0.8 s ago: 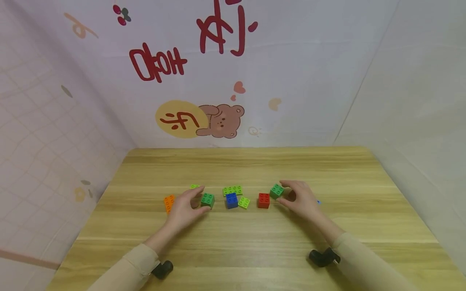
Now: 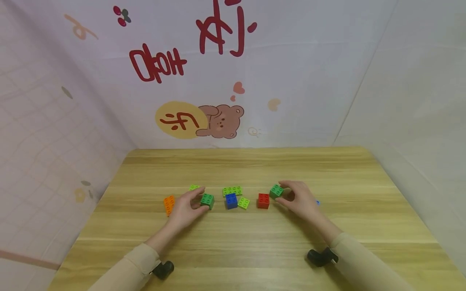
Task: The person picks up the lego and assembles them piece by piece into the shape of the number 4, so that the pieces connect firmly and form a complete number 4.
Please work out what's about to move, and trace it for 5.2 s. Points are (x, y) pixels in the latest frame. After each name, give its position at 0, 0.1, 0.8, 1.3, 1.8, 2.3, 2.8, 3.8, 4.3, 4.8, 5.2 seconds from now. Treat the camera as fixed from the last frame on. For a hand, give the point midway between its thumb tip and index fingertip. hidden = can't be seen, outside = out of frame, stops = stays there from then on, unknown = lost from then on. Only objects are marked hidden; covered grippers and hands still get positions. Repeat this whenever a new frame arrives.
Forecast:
green square lego brick: (277, 192) (277, 191) (277, 191) (278, 191) (272, 192) (261, 200) (253, 212) (248, 218) stops
green square lego brick: (207, 200) (206, 200) (207, 201) (207, 201) (207, 200) (207, 201) (206, 199) (226, 203) (240, 206) (245, 208) (247, 208)
left hand: (206, 199) (206, 199) (206, 199) (206, 199) (207, 199) (206, 200) (206, 199) (224, 203) (240, 208) (246, 209) (247, 210)
right hand: (279, 192) (279, 192) (279, 193) (282, 190) (275, 193) (264, 202) (255, 213) (250, 218) stops

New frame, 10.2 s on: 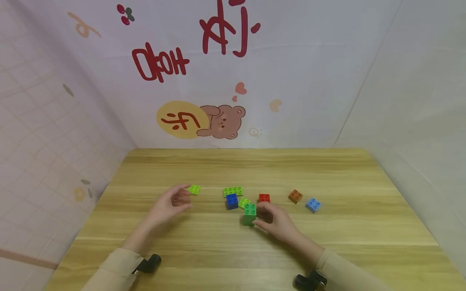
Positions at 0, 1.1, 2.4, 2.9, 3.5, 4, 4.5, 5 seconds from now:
orange rectangular lego plate: hidden (171, 206) (172, 207) (173, 207) (176, 206) (193, 205) (213, 202) (234, 202)
left hand: (191, 197) (174, 208) (175, 209) (176, 210) (180, 209) (197, 206) (217, 204) (239, 204)

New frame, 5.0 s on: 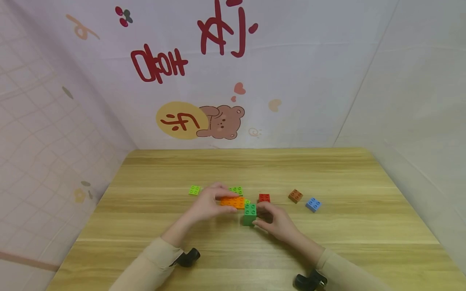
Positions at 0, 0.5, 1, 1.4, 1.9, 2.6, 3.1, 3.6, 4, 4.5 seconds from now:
orange rectangular lego plate: (233, 202) (242, 206) stops
left hand: (239, 204) (248, 207) stops

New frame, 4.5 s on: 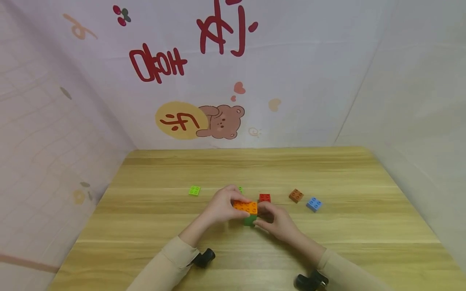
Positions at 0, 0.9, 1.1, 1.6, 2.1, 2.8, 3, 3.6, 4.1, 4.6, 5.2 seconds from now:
left hand: (252, 210) (252, 210) (252, 210) (246, 209) (244, 211) (245, 211) (245, 210) (245, 210) (230, 191) (225, 188) (229, 192)
right hand: (254, 217) (254, 217) (254, 217) (254, 218) (254, 217) (254, 218) (254, 218) (256, 215) (257, 210) stops

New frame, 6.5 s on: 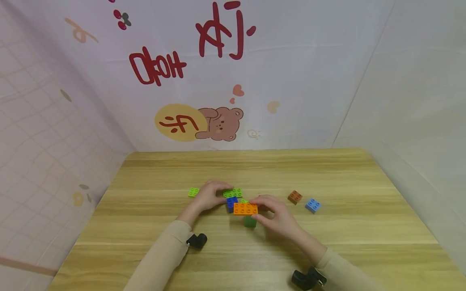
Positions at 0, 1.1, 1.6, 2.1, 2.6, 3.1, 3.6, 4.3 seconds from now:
lime rectangular lego plate: (232, 193) (226, 193) (224, 193) (223, 189) (224, 192) (235, 205) stops
left hand: (231, 195) (229, 194) (227, 194) (224, 190) (225, 193) (237, 207) stops

